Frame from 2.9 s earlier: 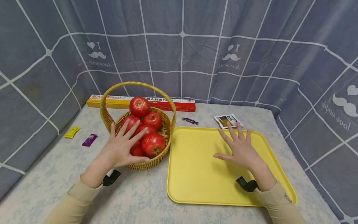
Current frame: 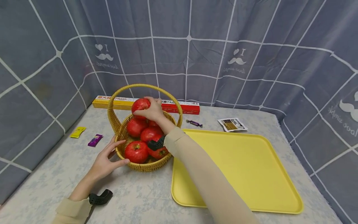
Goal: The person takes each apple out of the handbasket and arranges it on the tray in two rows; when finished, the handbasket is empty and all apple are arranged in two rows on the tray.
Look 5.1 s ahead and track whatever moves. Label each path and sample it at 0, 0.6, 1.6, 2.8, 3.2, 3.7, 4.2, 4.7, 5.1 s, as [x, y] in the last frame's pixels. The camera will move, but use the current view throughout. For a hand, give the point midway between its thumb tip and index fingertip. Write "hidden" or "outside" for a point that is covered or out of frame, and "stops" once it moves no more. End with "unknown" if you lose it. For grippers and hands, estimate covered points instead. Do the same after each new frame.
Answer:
red apple: [142, 109] [160, 129] [192, 138] stops
right hand: [137, 105] [155, 129] [190, 138] [190, 128] [175, 126] [157, 138] [153, 145] [154, 146] [158, 143]

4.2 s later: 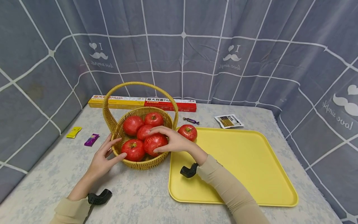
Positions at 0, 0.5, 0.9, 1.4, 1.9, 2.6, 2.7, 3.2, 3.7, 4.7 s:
red apple: [156, 144] [155, 144] [157, 142] [188, 137] [213, 133] [221, 137] stops
right hand: [149, 143] [150, 144] [154, 141] [184, 134] [210, 126] [219, 127] [219, 128] [220, 128] [229, 116] [143, 128]

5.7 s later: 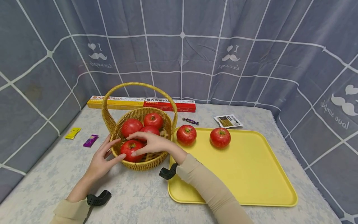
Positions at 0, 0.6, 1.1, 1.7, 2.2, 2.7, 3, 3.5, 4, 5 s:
red apple: [132, 151] [133, 151] [136, 146] [198, 122] [247, 125] [254, 137] stops
right hand: [128, 147] [127, 152] [129, 146] [195, 122] [243, 123] [250, 135] [250, 136] [244, 117] [195, 105] [142, 133]

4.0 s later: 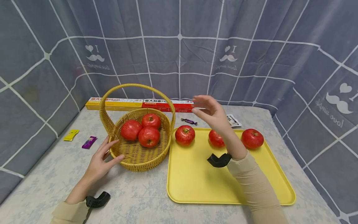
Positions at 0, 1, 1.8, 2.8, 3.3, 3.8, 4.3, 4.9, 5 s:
red apple: [149, 137] [148, 137] [146, 140] [188, 154] [185, 171] [184, 177] stops
right hand: [192, 105] [140, 134] [139, 139] [183, 147] [179, 163] [175, 153] [137, 112] [123, 118] [123, 120]

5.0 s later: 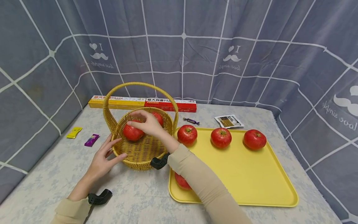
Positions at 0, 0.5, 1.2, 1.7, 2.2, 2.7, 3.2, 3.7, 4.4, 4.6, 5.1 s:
red apple: [134, 131] [133, 131] [131, 144] [135, 138] [161, 131] [215, 145] [228, 168] [229, 174] stops
right hand: [126, 119] [127, 128] [129, 142] [133, 137] [160, 130] [215, 145] [228, 168] [228, 173] [191, 119] [165, 110] [138, 109]

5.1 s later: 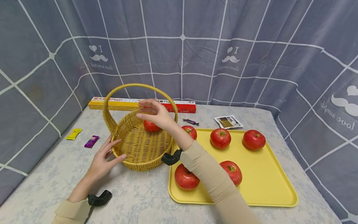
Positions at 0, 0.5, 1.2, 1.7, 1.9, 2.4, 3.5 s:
red apple: [153, 124] [152, 123] [142, 126] [131, 137] [129, 144] [135, 152] [239, 144]
right hand: [137, 110] [142, 113] [139, 124] [133, 135] [130, 142] [132, 152] [238, 143]

